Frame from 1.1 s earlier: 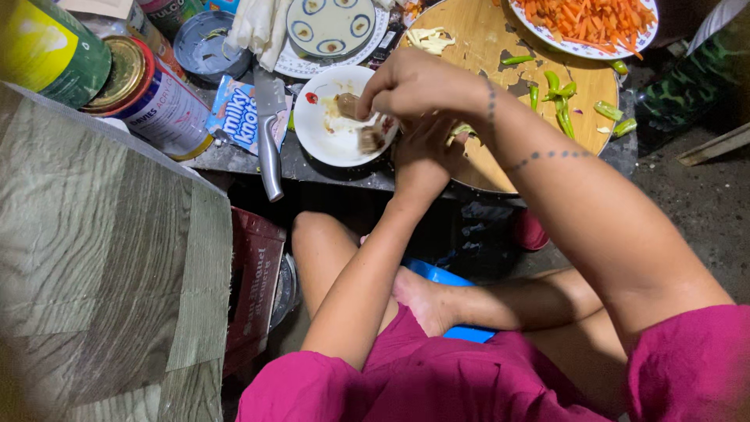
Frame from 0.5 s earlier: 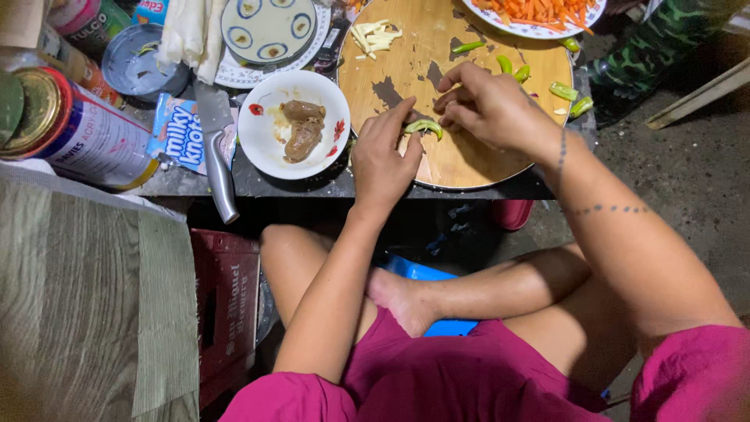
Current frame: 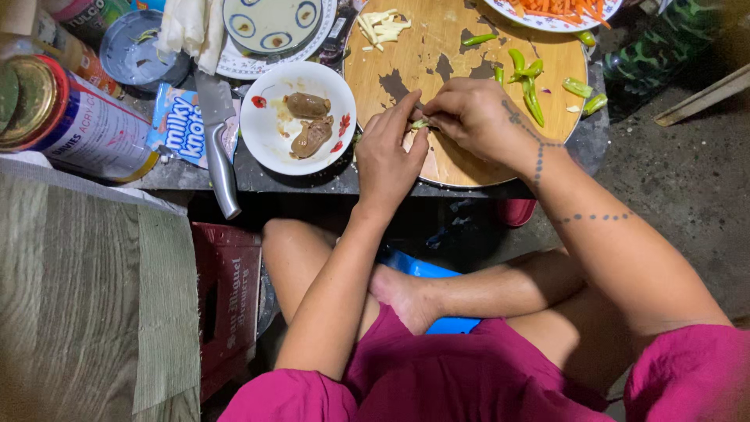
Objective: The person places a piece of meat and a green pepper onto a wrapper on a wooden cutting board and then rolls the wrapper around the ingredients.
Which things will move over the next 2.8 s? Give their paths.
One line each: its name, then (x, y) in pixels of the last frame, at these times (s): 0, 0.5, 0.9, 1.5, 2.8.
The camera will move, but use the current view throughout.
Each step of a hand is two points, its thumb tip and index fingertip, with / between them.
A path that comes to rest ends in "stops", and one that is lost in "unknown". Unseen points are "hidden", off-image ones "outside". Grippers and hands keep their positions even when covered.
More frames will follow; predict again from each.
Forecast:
left hand: (423, 131)/(417, 91) (428, 127)/(424, 109) (429, 125)/(423, 122) (431, 130)/(430, 111) (393, 142)/(388, 122)
right hand: (431, 120)/(429, 110) (438, 130)/(433, 118) (443, 130)/(446, 123) (441, 128)/(442, 119) (421, 99)/(415, 86)

